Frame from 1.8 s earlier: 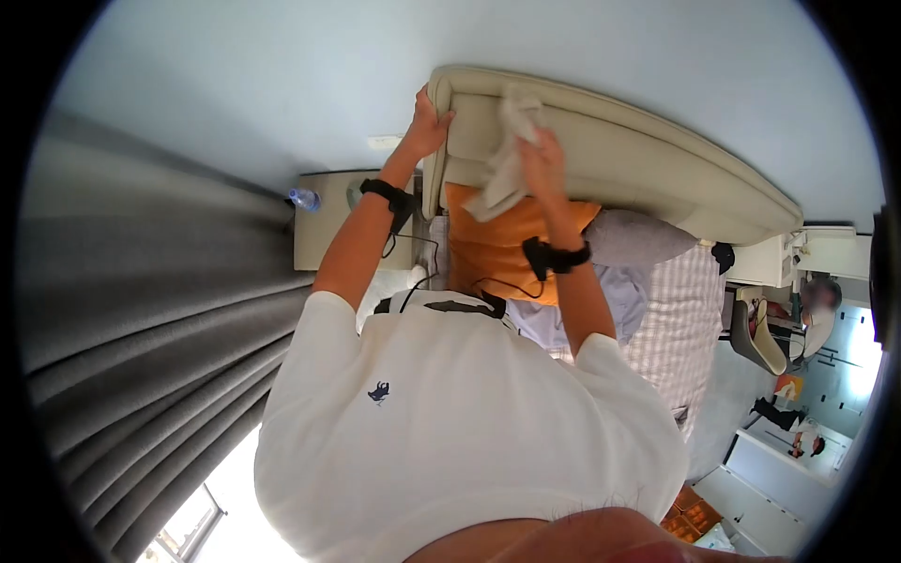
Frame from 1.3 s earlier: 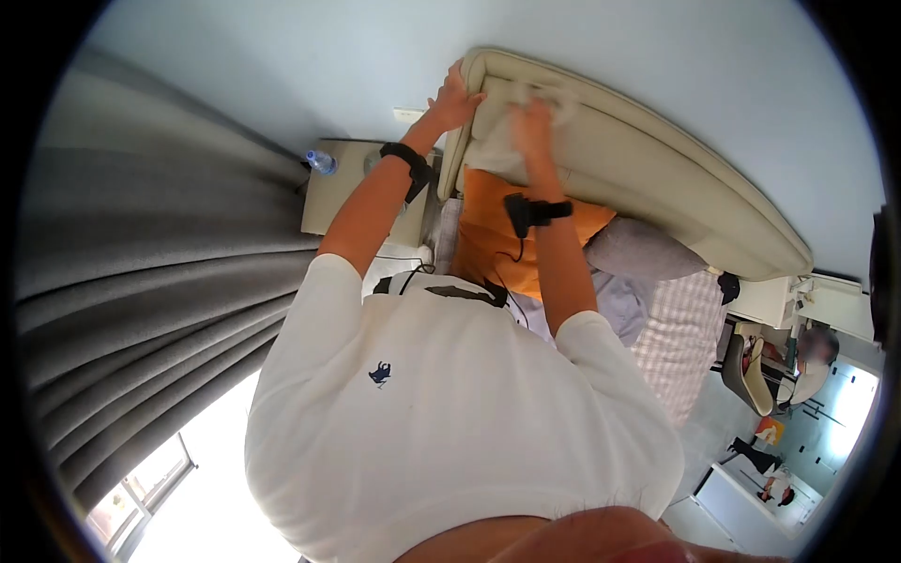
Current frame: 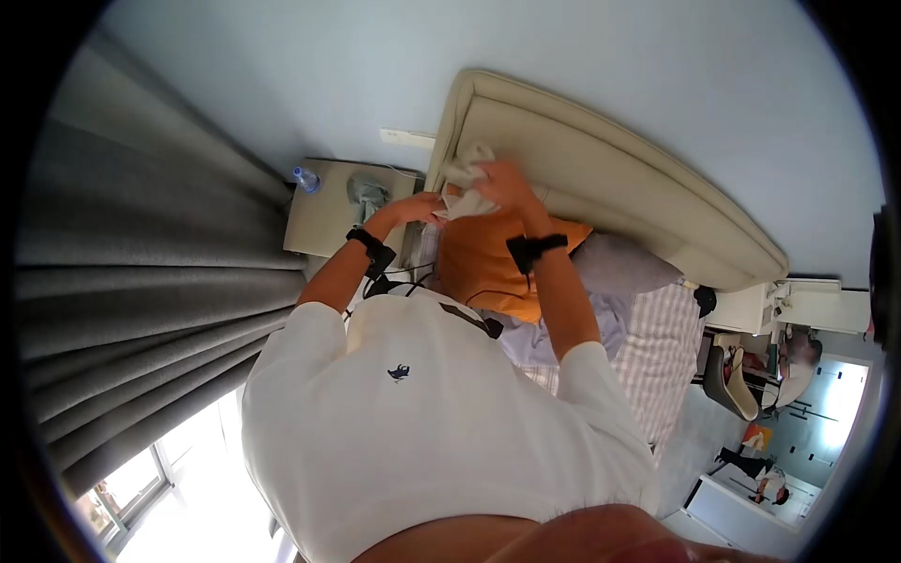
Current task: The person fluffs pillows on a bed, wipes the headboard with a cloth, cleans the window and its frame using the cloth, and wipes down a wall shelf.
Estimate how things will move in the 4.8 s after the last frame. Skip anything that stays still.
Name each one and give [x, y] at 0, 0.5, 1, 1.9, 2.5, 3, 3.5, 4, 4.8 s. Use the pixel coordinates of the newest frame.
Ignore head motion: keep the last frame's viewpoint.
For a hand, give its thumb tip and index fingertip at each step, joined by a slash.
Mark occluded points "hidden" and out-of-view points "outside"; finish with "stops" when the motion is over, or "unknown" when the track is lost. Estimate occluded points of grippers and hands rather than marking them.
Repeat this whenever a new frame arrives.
light grey cleaning cloth: [469, 180] [464, 110] [443, 154] [553, 232] [526, 212] [640, 195] [554, 111] [644, 161] [606, 144]
left hand: [449, 200]/[451, 204] [440, 101]/[432, 83] [448, 138]/[442, 124] [495, 100]/[498, 97] [494, 98]/[493, 95] [492, 95]/[488, 94] stops
right hand: [476, 175]/[473, 159] [469, 109]/[488, 79] [439, 178]/[445, 180] [568, 216]/[572, 218] [511, 192]/[539, 191] [635, 195]/[655, 202] [535, 112]/[546, 89] [641, 156]/[654, 142] [620, 137]/[627, 123]

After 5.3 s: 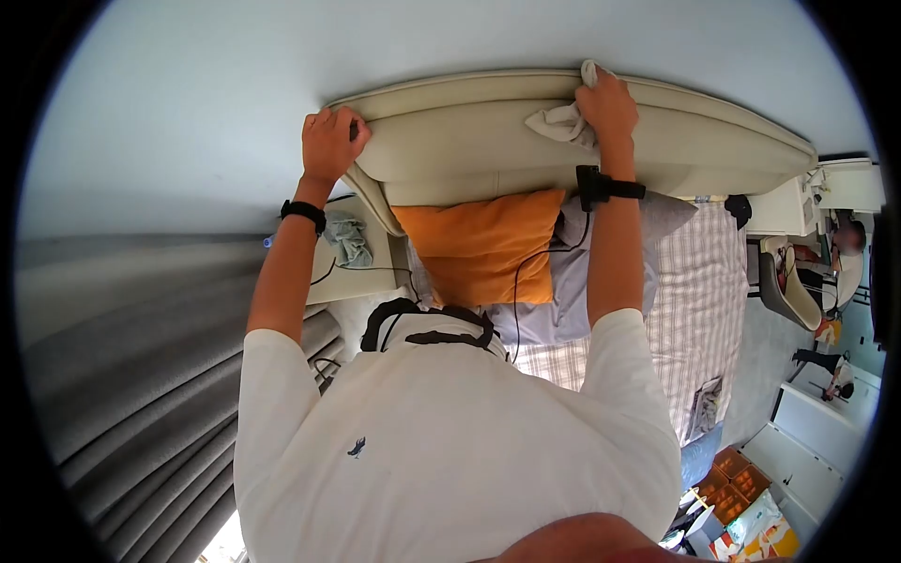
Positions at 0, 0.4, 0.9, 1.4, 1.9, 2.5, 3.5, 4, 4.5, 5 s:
light grey cleaning cloth: [570, 117] [554, 127] [401, 274] [421, 449] [333, 516] [244, 531] [272, 532] [274, 542] [244, 506] [255, 520]
left hand: [360, 121]/[354, 122] [362, 123]/[356, 124] [364, 127]/[358, 131] [388, 121]/[385, 109] [375, 492]/[397, 499] [262, 530]/[263, 524] [281, 530]/[284, 528] [274, 544]/[273, 545] [247, 513]/[243, 507] [258, 525]/[259, 522]
right hand: [587, 91]/[594, 68] [511, 93]/[524, 85] [417, 259]/[431, 229] [431, 461]/[447, 462] [326, 517]/[341, 525] [244, 528]/[236, 533] [271, 526]/[263, 533] [274, 532]/[269, 536] [251, 503]/[244, 506] [254, 515]/[246, 516]

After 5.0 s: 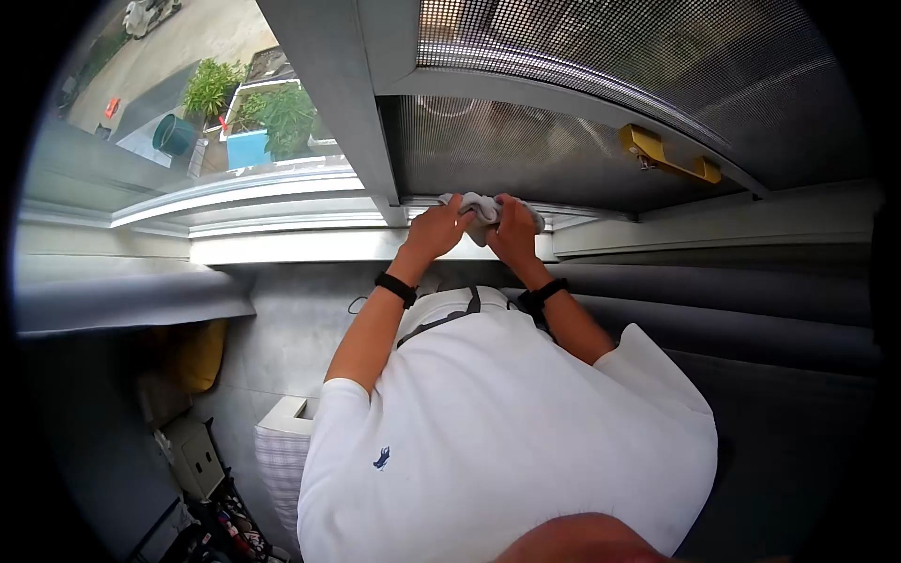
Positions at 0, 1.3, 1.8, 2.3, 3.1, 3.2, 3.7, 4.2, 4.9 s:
light grey cleaning cloth: [480, 213] [335, 116] [354, 124] [377, 143] [370, 169] [382, 200] [460, 218] [460, 192] [465, 178]
left hand: [473, 217]/[457, 205] [412, 128]/[353, 103] [410, 134]/[376, 104] [405, 134]/[355, 116] [378, 151]/[330, 144] [394, 183]/[349, 157] [423, 85]/[467, 103] [430, 83]/[448, 114] [435, 84]/[445, 136]
right hand: [495, 220]/[501, 199] [613, 134]/[659, 145] [614, 136]/[648, 169] [622, 132]/[655, 170] [629, 141]/[664, 167] [670, 180]/[685, 185] [681, 153]/[667, 143] stops

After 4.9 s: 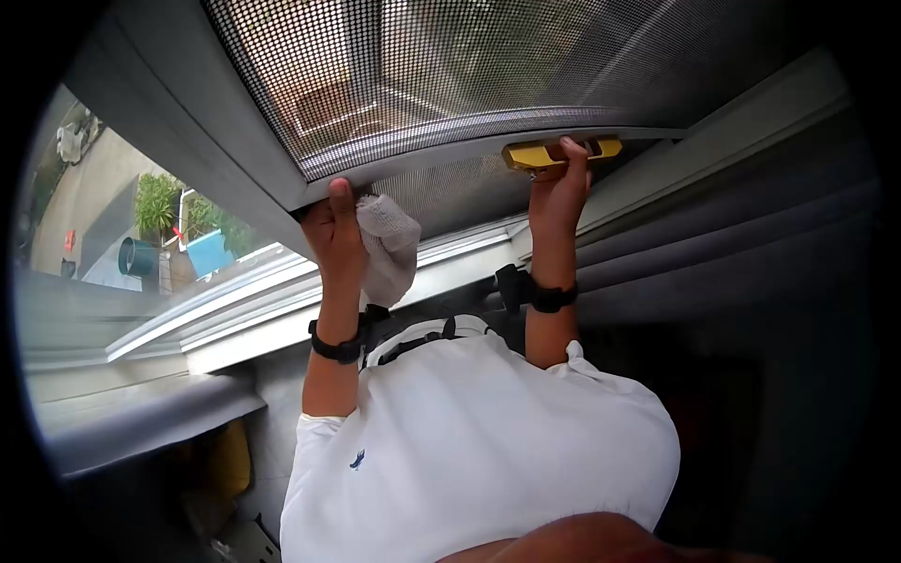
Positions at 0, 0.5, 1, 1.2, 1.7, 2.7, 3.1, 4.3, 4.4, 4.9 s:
light grey cleaning cloth: [387, 246] [381, 252] [273, 269] [321, 246] [339, 250] [310, 253] [311, 284] [256, 314] [244, 320] [274, 298]
left hand: [335, 181]/[361, 216] [357, 202]/[378, 205] [195, 283]/[177, 287] [250, 207]/[229, 217] [293, 221]/[266, 230] [313, 212]/[269, 228] [305, 232]/[272, 253] [275, 345]/[251, 323] [264, 345]/[239, 327] [309, 327]/[280, 302]
right hand: [568, 143]/[561, 139] [519, 190]/[491, 199] [521, 183]/[549, 153] [520, 183]/[541, 161] [511, 176]/[542, 162] [535, 169]/[543, 155] [528, 177]/[536, 153] [273, 323]/[253, 303] [261, 324]/[242, 307] [292, 308]/[285, 297]

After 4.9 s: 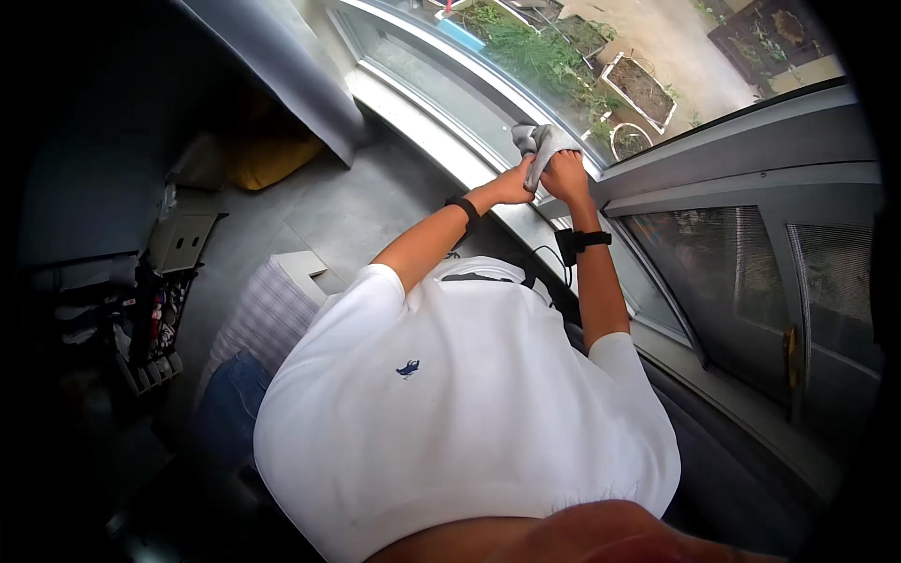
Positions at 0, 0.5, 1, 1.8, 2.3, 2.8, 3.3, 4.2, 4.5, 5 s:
light grey cleaning cloth: [541, 148] [536, 142] [445, 56] [408, 26] [406, 20] [356, 1] outside [297, 6] [254, 37] [202, 96]
left hand: [531, 196]/[536, 154] [515, 178]/[518, 150] [429, 81]/[425, 48] [408, 46]/[407, 25] [389, 37]/[403, 23] [349, 15]/[355, 2] outside [288, 13]/[288, 20] [243, 30]/[241, 28] [187, 90]/[191, 82]
right hand: [542, 171]/[547, 159] [537, 154]/[542, 141] [454, 84]/[463, 70] [418, 59]/[411, 36] [398, 41]/[406, 35] [350, 17]/[359, 10] [323, 5]/[328, 6] [302, 13]/[304, 7] [270, 48]/[264, 48] [216, 105]/[213, 106]

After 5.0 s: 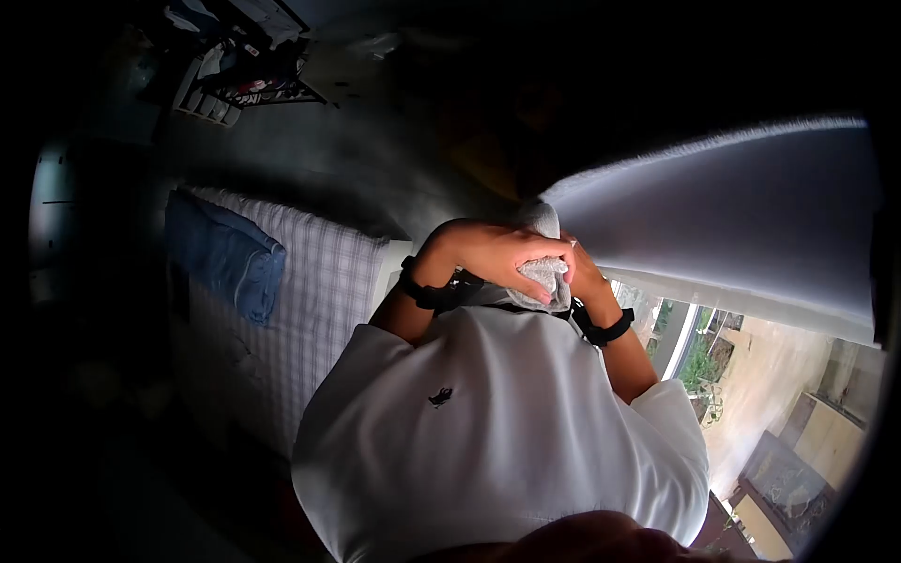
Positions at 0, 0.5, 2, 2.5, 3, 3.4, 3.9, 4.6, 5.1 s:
light grey cleaning cloth: [543, 270] [444, 214] [301, 5] [253, 20] [212, 27] [197, 3] outside outside outside
left hand: [550, 297]/[567, 273] [393, 241]/[398, 231] outside [255, 28]/[261, 25] [222, 15]/[224, 13] outside outside outside outside
right hand: [535, 269]/[532, 248] [469, 211]/[468, 196] [333, 25]/[322, 13] [251, 15]/[251, 8] outside unknown

